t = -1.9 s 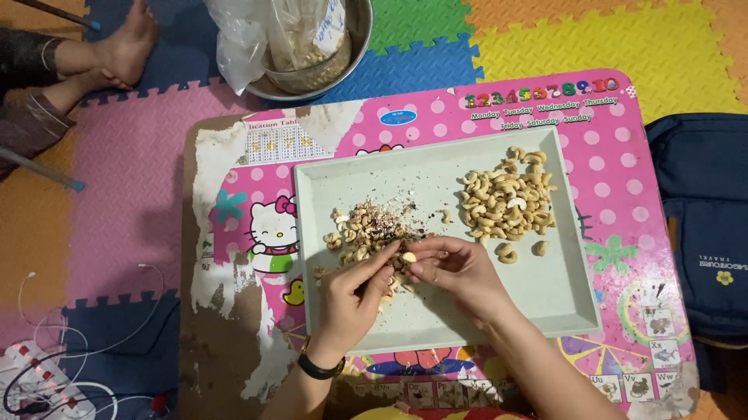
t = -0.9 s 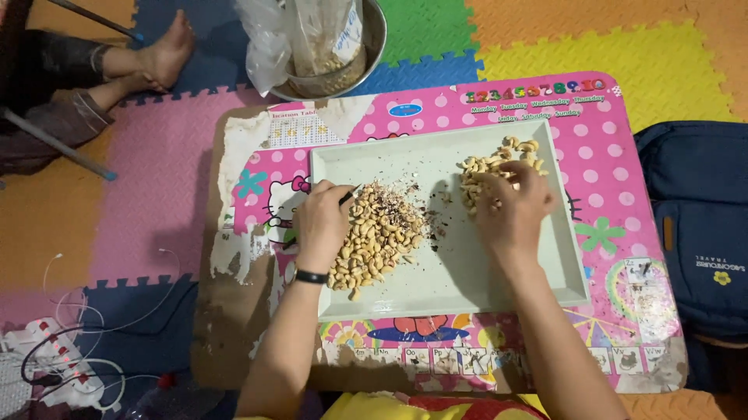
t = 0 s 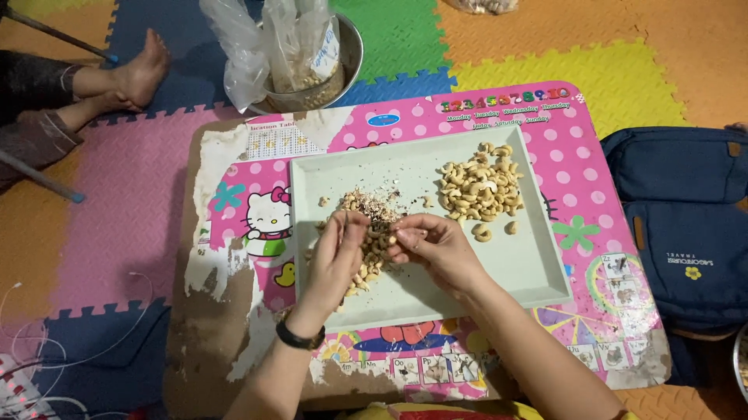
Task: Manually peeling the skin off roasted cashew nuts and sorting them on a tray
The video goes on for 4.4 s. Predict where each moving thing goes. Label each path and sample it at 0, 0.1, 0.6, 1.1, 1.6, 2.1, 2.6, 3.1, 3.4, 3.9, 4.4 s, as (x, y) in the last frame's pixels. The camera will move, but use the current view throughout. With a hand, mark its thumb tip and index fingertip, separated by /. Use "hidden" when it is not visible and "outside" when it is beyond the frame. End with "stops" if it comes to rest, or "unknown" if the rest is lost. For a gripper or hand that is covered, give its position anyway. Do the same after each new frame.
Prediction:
small black-handled peeling knife: (336, 230) (338, 233) (344, 253) (344, 251) (345, 249) (347, 251) (347, 252) (343, 251) (344, 251) (337, 239) (313, 199)
cashew nut: (323, 201) (323, 201) (323, 201) (323, 201) (323, 201) (323, 201) (323, 201) (323, 201) (323, 201) (323, 201) (342, 214)
left hand: (356, 221)/(368, 221) (349, 226)/(365, 217) (370, 242)/(386, 214) (367, 238)/(388, 215) (369, 234)/(386, 214) (371, 233)/(389, 213) (368, 234)/(387, 215) (367, 237)/(388, 215) (364, 233)/(386, 215) (352, 221)/(354, 224) (326, 202)/(320, 199)
right hand: (399, 233)/(396, 228) (402, 233)/(394, 226) (402, 234)/(390, 228) (403, 231)/(392, 228) (399, 230)/(392, 225) (393, 233)/(390, 227) (401, 232)/(390, 228) (402, 233)/(390, 229) (401, 234)/(390, 231) (397, 238)/(394, 222) (457, 197)/(450, 181)

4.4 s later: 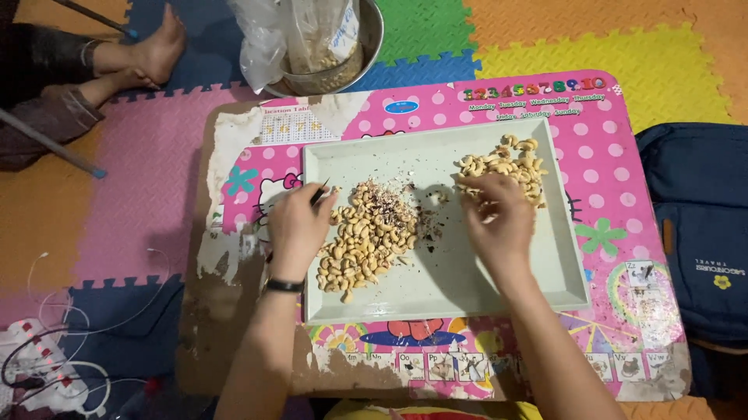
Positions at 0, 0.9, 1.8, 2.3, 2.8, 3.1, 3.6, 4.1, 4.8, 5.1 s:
small black-handled peeling knife: (318, 195) (348, 254) (347, 253) (346, 251) (345, 252) stops
cashew nut: (344, 204) (385, 238) (391, 223) stops
left hand: (332, 199)/(326, 195) (382, 243)/(384, 240) (374, 242)/(385, 208) (367, 244)/(385, 208) (367, 241)/(388, 211) stops
right hand: (468, 199)/(461, 182) (393, 244)/(392, 234) (405, 234)/(404, 228) (403, 234)/(404, 231) (401, 236)/(401, 234) (401, 238)/(402, 232) (399, 240)/(400, 232) (397, 244)/(397, 238) (400, 242)/(401, 237) (404, 239)/(403, 236)

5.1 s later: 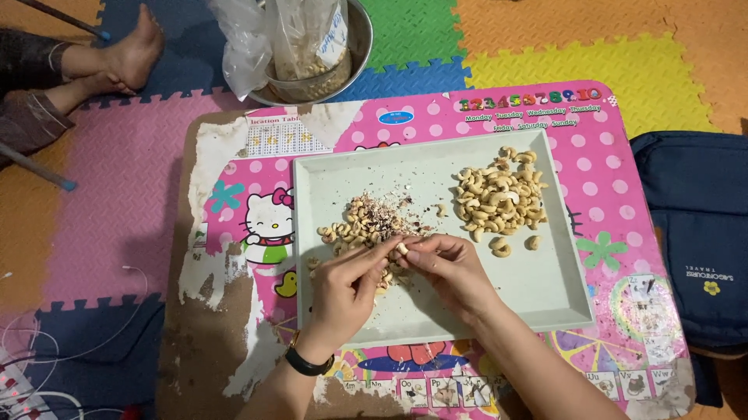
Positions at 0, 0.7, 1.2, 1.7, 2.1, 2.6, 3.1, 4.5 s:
right hand: (415, 258)/(414, 255) (417, 255)/(417, 253) (416, 254)/(419, 254) (421, 246)/(410, 233) (420, 250)/(409, 237) (420, 251)/(411, 238) (421, 252)/(413, 239) (421, 253)/(408, 244)

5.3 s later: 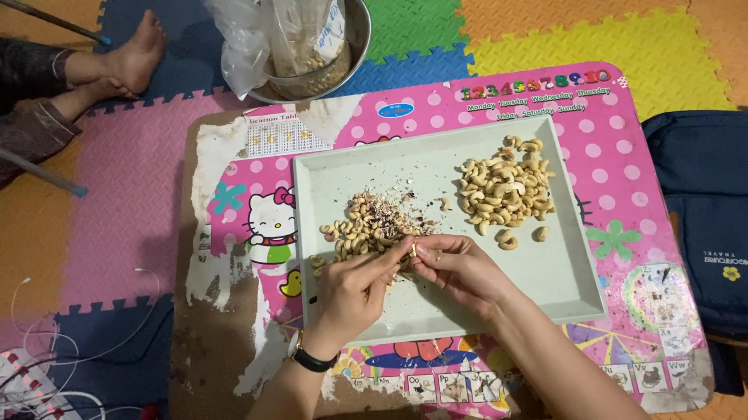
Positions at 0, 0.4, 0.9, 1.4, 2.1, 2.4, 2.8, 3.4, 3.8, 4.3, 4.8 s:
left hand: (388, 267)/(410, 236) (383, 260)/(408, 237) (388, 260)/(412, 239) (378, 254)/(398, 231) (387, 265)/(401, 235) (380, 264)/(405, 236) (382, 271)/(402, 238) (380, 267)/(404, 235) (383, 265)/(405, 236) (388, 262)/(405, 240) (386, 271)/(405, 240)

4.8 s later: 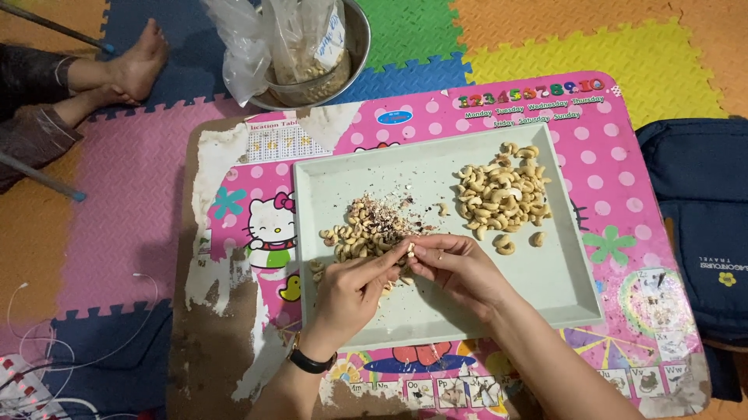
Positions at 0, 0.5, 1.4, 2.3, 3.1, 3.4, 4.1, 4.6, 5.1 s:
right hand: (422, 253)/(412, 240) (420, 256)/(409, 244) (421, 252)/(409, 240) (423, 253)/(412, 243) (421, 261)/(410, 250) (419, 260)/(408, 250) (414, 260)/(408, 254) (413, 261)/(409, 256) (411, 268)/(409, 250)

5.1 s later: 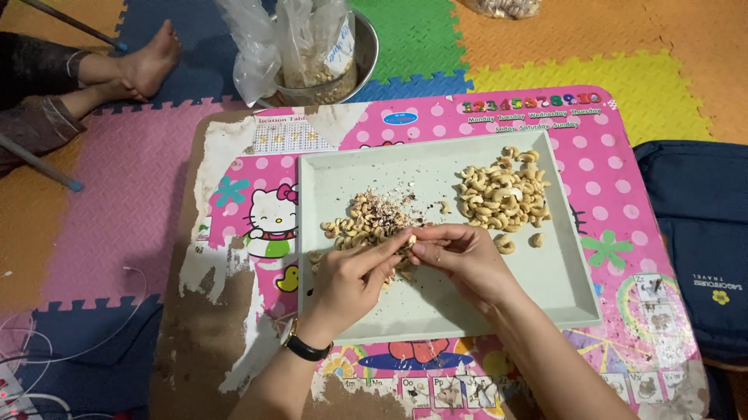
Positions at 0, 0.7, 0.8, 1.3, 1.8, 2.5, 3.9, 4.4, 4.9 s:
cashew nut: (411, 241) (417, 237) (413, 240) (409, 248) (411, 250) (411, 247) (414, 254) stops
left hand: (391, 258)/(411, 232) (390, 254)/(391, 251) (391, 253)/(389, 256) (390, 262)/(404, 229) (377, 262)/(410, 236) (380, 264)/(409, 235) (386, 268)/(410, 237) (384, 268)/(410, 240) (381, 272)/(411, 242)
right hand: (418, 250)/(416, 233) (423, 249)/(418, 229) (419, 251)/(414, 231) (414, 262)/(410, 245) (416, 266)/(414, 247) (415, 264)/(413, 246) (424, 257)/(414, 249) stops

